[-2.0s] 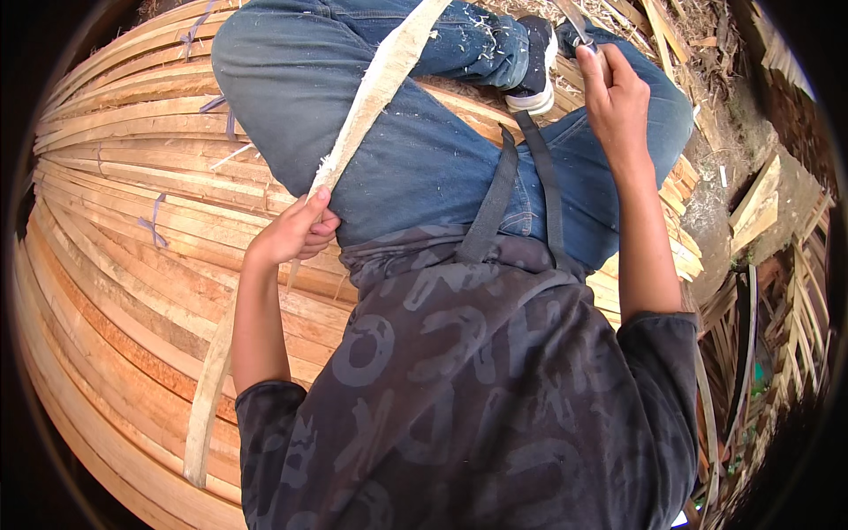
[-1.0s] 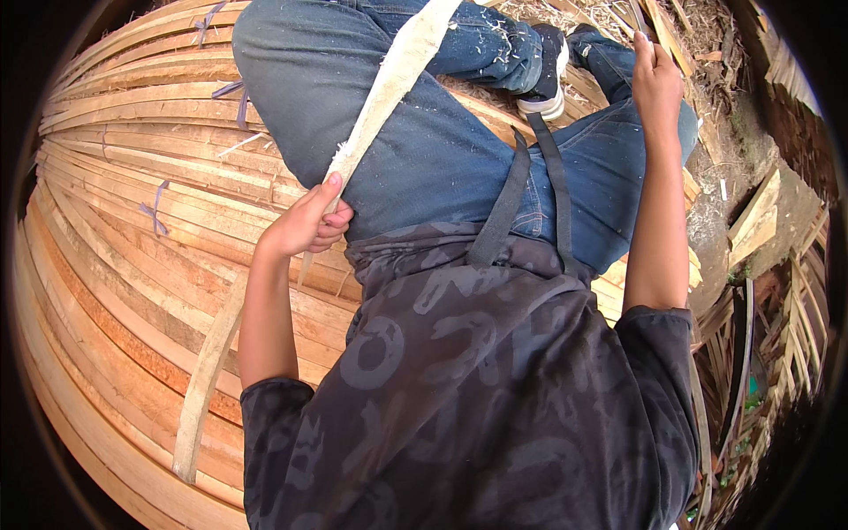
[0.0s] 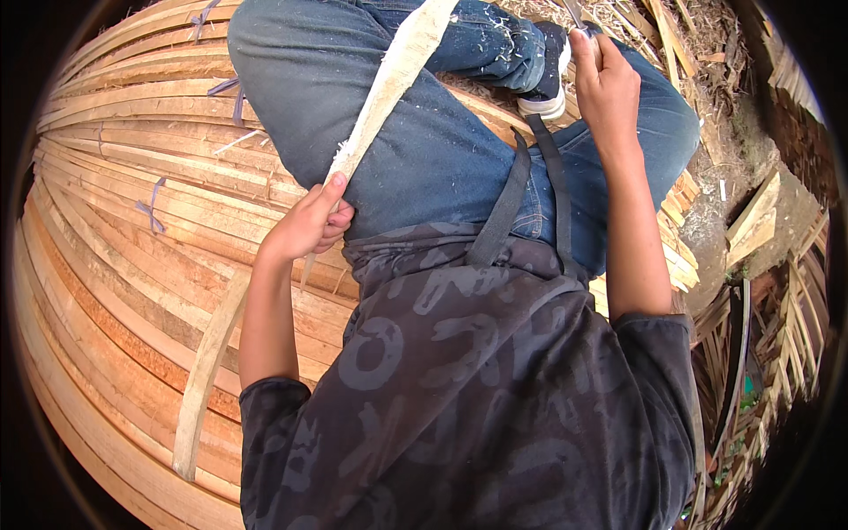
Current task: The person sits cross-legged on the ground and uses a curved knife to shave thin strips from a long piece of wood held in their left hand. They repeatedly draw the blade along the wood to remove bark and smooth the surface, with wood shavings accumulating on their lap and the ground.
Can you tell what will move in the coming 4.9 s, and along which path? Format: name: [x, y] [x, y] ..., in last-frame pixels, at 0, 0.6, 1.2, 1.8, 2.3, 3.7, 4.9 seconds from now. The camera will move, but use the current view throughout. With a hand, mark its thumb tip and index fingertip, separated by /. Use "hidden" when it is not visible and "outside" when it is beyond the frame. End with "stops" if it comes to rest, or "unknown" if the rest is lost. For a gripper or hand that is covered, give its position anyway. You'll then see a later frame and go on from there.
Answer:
long pale carved wooden stick: [413, 46] [409, 40] [404, 38] [397, 35] [403, 36] [398, 44] [403, 33]
curved knife with wooden handle: [576, 15] [515, 5] [591, 30] [460, 1] [479, 13] [450, 15] outside
left hand: [341, 168]/[319, 220] [341, 159]/[326, 216] [342, 166]/[341, 233] [354, 169]/[351, 229] [353, 166]/[352, 230] [362, 164]/[365, 227] [353, 158]/[353, 228]
right hand: [570, 35]/[586, 55] [512, 19]/[539, 29] [591, 59]/[595, 74] [472, 21]/[505, 31] [480, 42]/[511, 64] [481, 44]/[521, 52] outside/[546, 8]

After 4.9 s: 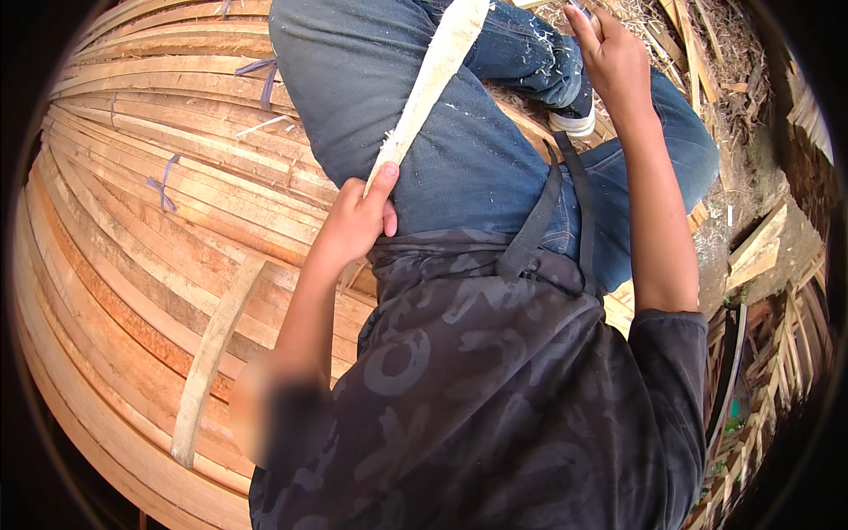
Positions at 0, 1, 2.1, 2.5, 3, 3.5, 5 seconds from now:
long pale carved wooden stick: [453, 37] [449, 39] [451, 51] [465, 40] [471, 48] [462, 44] [457, 39]
curved knife with wooden handle: [578, 7] [508, 19] [502, 33] [589, 18] [512, 33] [581, 10] [582, 7]
left hand: [390, 159]/[381, 228] [389, 162]/[381, 231] [393, 162]/[384, 231] [403, 167]/[389, 226] [412, 178]/[389, 221] [414, 173]/[392, 218] [395, 163]/[381, 228]
right hand: [571, 21]/[594, 32] [532, 50]/[559, 64] [523, 67]/[555, 78] [580, 33]/[593, 61] [529, 78]/[560, 111] [589, 15]/[618, 33] [574, 15]/[597, 17]

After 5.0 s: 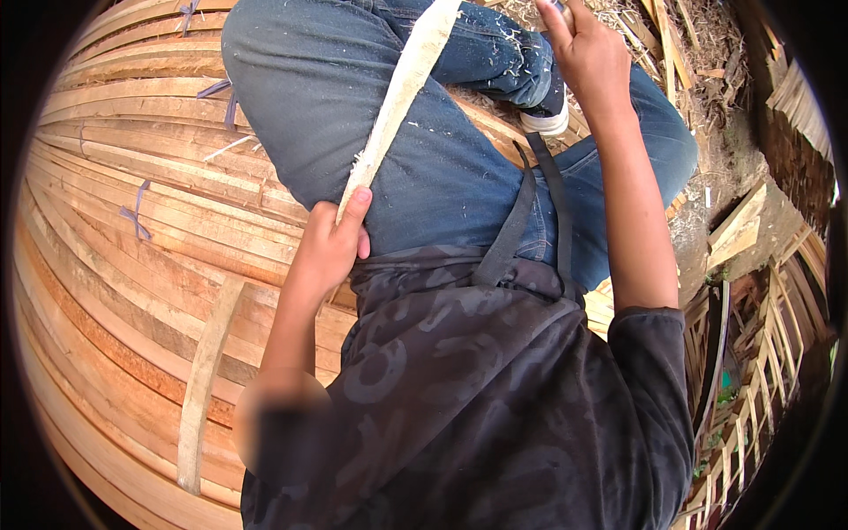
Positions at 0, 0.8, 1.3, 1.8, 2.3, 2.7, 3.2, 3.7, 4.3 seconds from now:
long pale carved wooden stick: [424, 46] [432, 40] [432, 41] [417, 56] [433, 40] [430, 34] [460, 40] [452, 28] [466, 41]
curved knife with wooden handle: [558, 5] [522, 4] [558, 10] [458, 32] [542, 12] [577, 13] [628, 1] outside outside
left hand: [365, 184]/[356, 249] [357, 176]/[352, 247] [359, 176]/[354, 244] [360, 178]/[360, 236] [362, 175]/[357, 240] [361, 176]/[355, 233] [377, 181]/[368, 237] [379, 164]/[367, 219] [384, 163]/[367, 217]
right hand: [549, 15]/[573, 15] [510, 24]/[538, 36] [534, 16]/[556, 31] [507, 44]/[533, 37] [522, 27]/[541, 39] [535, 18]/[547, 41] [586, 37]/[594, 61] [498, 57]/[523, 65] [497, 50]/[513, 53]

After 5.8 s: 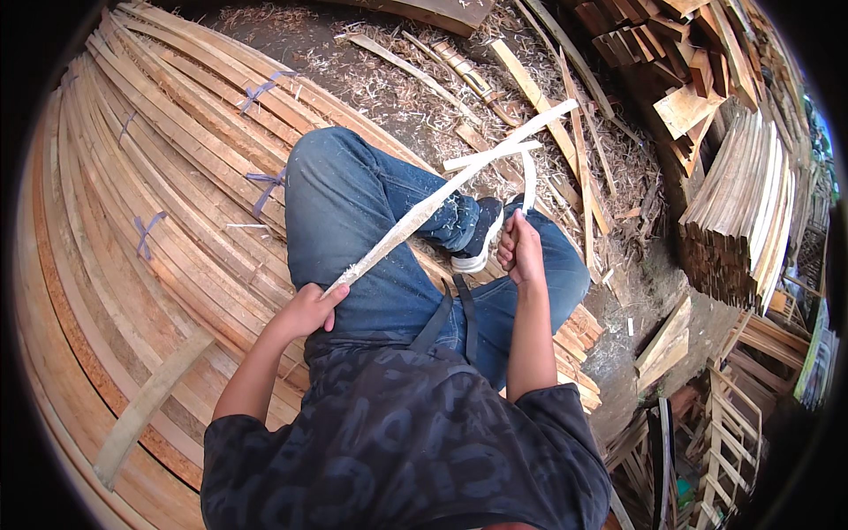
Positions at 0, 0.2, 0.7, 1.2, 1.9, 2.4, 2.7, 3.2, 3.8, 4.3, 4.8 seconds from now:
long pale carved wooden stick: [429, 207] [429, 201] [430, 207] [420, 213] [417, 213] [417, 200] [420, 204] [412, 210] [423, 211] [433, 213] [420, 206]
curved knife with wooden handle: [530, 185] [519, 197] [469, 193] [451, 202] [458, 196] [531, 152] [466, 189] [536, 148] [463, 195] [487, 195] [474, 184]
right hand: [514, 212]/[508, 229] [518, 230]/[501, 227] [479, 239]/[487, 224] [467, 237]/[476, 227] [483, 223]/[491, 212] [530, 177]/[536, 179] [488, 217]/[497, 209] [534, 177]/[541, 177] [488, 223]/[499, 213] [513, 226]/[522, 219] [499, 208]/[507, 198]

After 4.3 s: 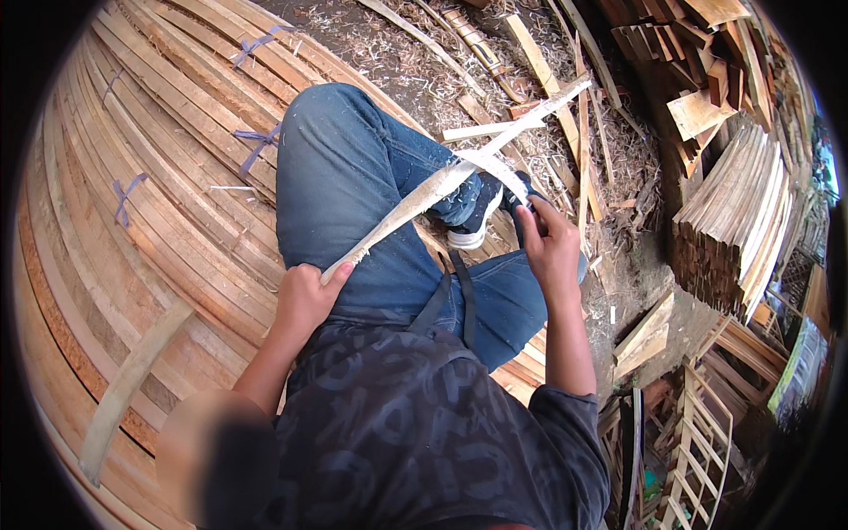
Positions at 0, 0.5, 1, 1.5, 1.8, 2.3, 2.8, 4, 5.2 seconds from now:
long pale carved wooden stick: [440, 184] [427, 175] [422, 188] [423, 177] [427, 181] [427, 179] [424, 175] [422, 174] [405, 241]
curved knife with wooden handle: [501, 171] [486, 158] [472, 185] [488, 153] [583, 147] [546, 138] [464, 156] [557, 149] [568, 170]
left hand: [350, 264]/[312, 294] [345, 254]/[318, 298] [343, 257]/[319, 300] [341, 250]/[320, 300] [338, 247]/[319, 299] [340, 247]/[318, 299] [339, 247]/[315, 300] [339, 253]/[313, 300] [306, 310]/[288, 313]
right hand: [526, 207]/[535, 200] [510, 186]/[519, 176] [502, 220]/[511, 209] [510, 183]/[522, 174] [578, 177]/[588, 177] [545, 173]/[551, 172] [484, 186]/[492, 179] [558, 170]/[563, 173] [565, 211]/[572, 209]

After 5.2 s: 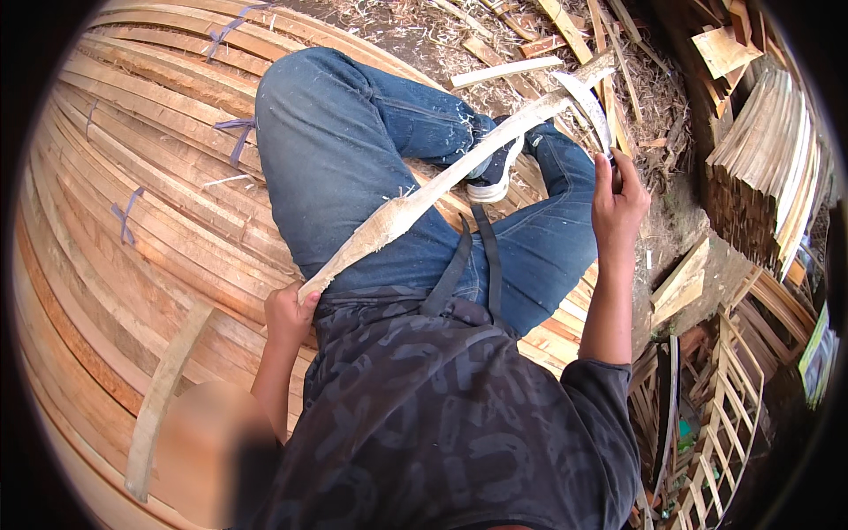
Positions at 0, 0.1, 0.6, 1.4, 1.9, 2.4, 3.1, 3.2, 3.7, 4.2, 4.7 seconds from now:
long pale carved wooden stick: [419, 201] [418, 201] [419, 193] [416, 172] [421, 165] [426, 170] [417, 175] [418, 171] [414, 174] [411, 176] [407, 176]
curved knife with wooden handle: [594, 110] [528, 143] [651, 120] [515, 119] [536, 115] [494, 133] [489, 139] [540, 112] [510, 125] [491, 136] [448, 176]
left hand: [320, 291]/[306, 294] [321, 290]/[308, 292] [328, 287]/[314, 288] [331, 281]/[317, 291] [333, 276]/[322, 285] [335, 277]/[320, 288] [331, 277]/[317, 287] [331, 279]/[318, 290] [329, 274]/[315, 286] stops
right hand: [594, 158]/[602, 154] [557, 187]/[567, 176] [645, 157]/[650, 157] [546, 160]/[557, 145] [560, 158]/[575, 146] [522, 176]/[536, 161] [522, 182]/[534, 167] [558, 160]/[569, 150] [530, 172]/[545, 160] [521, 174]/[537, 159] [495, 193]/[503, 180]

